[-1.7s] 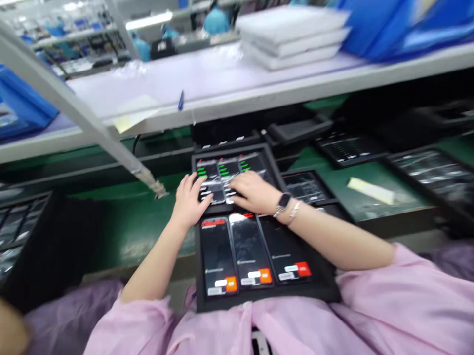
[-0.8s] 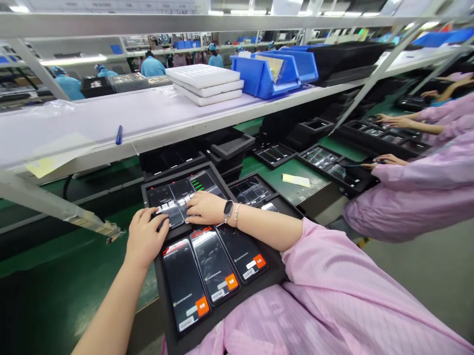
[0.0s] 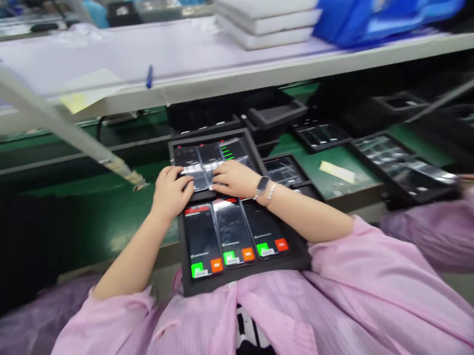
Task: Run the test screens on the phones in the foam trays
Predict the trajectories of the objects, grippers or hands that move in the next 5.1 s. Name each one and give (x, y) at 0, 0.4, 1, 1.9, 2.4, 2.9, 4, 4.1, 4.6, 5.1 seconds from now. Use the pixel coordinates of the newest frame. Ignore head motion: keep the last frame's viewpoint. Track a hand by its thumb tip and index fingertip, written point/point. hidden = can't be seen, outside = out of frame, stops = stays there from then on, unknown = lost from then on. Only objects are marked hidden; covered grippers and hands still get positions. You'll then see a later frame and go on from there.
left hand: (191, 181)/(194, 180) (194, 186)/(197, 185) (210, 182)/(200, 170) (204, 181)/(193, 159) (198, 178)/(188, 159) (197, 177)/(187, 159) (203, 179)/(192, 161) (203, 178)/(193, 161) (203, 255)/(189, 220) (235, 287)/(234, 263)
right hand: (210, 189)/(214, 185) (215, 191)/(217, 188) (232, 171)/(222, 166) (243, 170)/(240, 175) (231, 175)/(236, 179) (230, 175)/(236, 179) (246, 169)/(236, 162) (245, 170)/(234, 163) (289, 248)/(278, 254) (297, 261)/(286, 261)

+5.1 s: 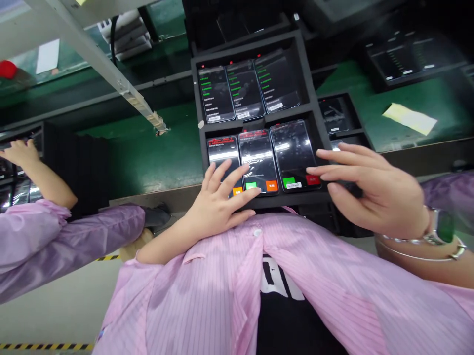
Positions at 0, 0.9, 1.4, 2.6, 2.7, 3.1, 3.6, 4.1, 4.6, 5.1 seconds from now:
left hand: (249, 209)/(251, 191) (215, 126)/(202, 106) (221, 124)/(207, 101) (235, 195)/(219, 169) (236, 194)/(219, 167) (235, 197)/(231, 182) (232, 192)/(233, 191) (231, 193)/(234, 192) stops
right hand: (322, 187)/(311, 184) (277, 112)/(270, 94) (250, 113)/(240, 102) (299, 180)/(299, 161) (297, 181)/(298, 160) (292, 185)/(290, 174) (293, 185)/(290, 187) stops

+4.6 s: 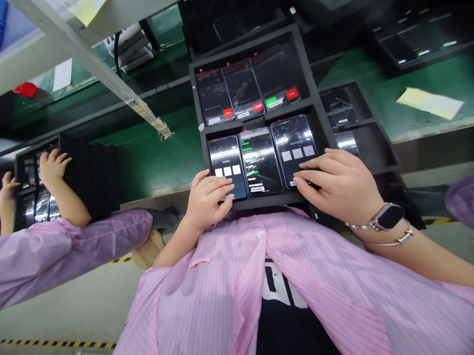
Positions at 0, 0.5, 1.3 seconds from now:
left hand: (232, 193)/(236, 191) (232, 194)/(237, 191) (245, 191)/(238, 165)
right hand: (295, 178)/(295, 183) (295, 178)/(296, 183) (296, 176)/(306, 150)

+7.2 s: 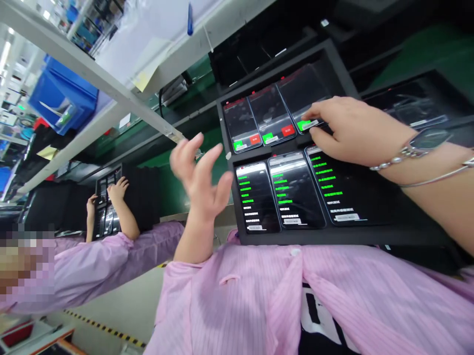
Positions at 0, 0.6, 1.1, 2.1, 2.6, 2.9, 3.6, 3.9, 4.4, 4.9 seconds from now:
left hand: (170, 158)/(174, 157) (277, 166)/(279, 135) (261, 199)/(242, 163) (247, 189)/(242, 168) (267, 222)/(250, 194) (269, 220)/(250, 195) (264, 217)/(254, 197) (262, 216)/(253, 198) (263, 223)/(246, 195) (247, 144)/(234, 126)
right hand: (311, 130)/(300, 121) (317, 125)/(304, 115) (333, 121)/(316, 111) (342, 125)/(332, 112) (334, 217)/(319, 197) (322, 237)/(303, 219) (296, 237)/(276, 219) (292, 235)/(271, 218) (342, 242)/(340, 200) (305, 134)/(304, 112)

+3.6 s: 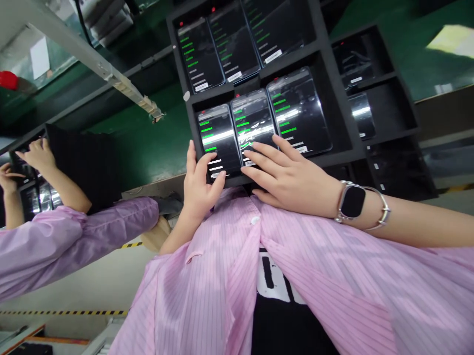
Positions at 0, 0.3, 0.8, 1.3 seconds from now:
left hand: (225, 174)/(215, 155) (223, 173)/(214, 156) (225, 180)/(206, 152) (202, 87)/(185, 64)
right hand: (254, 188)/(236, 174) (251, 187)/(232, 173) (292, 184)/(292, 142) (265, 75)/(265, 48)

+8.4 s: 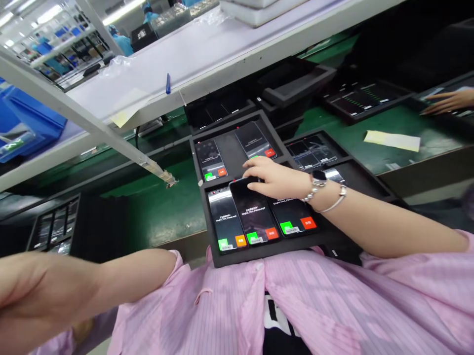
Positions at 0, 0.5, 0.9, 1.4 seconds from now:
black smartphone: hidden (210, 133) (234, 151) (238, 153)
right hand: (250, 183)/(243, 180) (250, 187)/(246, 183) (253, 165)/(250, 171) (270, 157)/(260, 153)

